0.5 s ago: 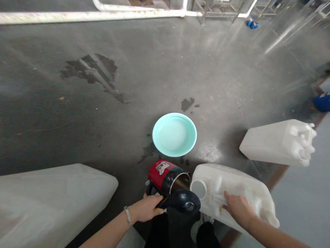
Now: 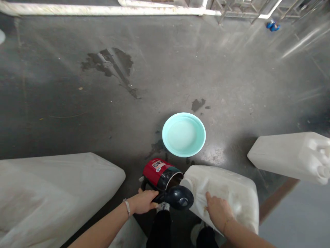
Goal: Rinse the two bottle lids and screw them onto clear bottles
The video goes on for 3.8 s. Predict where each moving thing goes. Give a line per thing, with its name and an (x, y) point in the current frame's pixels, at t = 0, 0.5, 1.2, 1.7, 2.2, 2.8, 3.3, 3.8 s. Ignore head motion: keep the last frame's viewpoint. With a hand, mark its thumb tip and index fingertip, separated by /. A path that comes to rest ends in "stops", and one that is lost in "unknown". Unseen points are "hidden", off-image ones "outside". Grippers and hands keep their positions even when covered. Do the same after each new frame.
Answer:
red and black electric kettle: (163, 177) (145, 177) (141, 181) (141, 181) (142, 181) (142, 182) (141, 182) (149, 184)
large translucent white jerrycan: (222, 198) (207, 195) (202, 200) (203, 200) (204, 198) (204, 199) (204, 200) (206, 202)
left hand: (157, 205)/(158, 201) (140, 202)/(142, 198) (136, 209)/(137, 202) (137, 210)/(138, 203) (137, 210)/(139, 203) (138, 211)/(139, 204) (138, 212)/(139, 206) (142, 207)/(144, 205)
right hand: (213, 205)/(208, 196) (179, 193)/(178, 186) (176, 202)/(174, 193) (175, 200)/(174, 193) (175, 201)/(174, 191) (175, 200)/(175, 192) (175, 202)/(175, 192) (191, 208)/(186, 198)

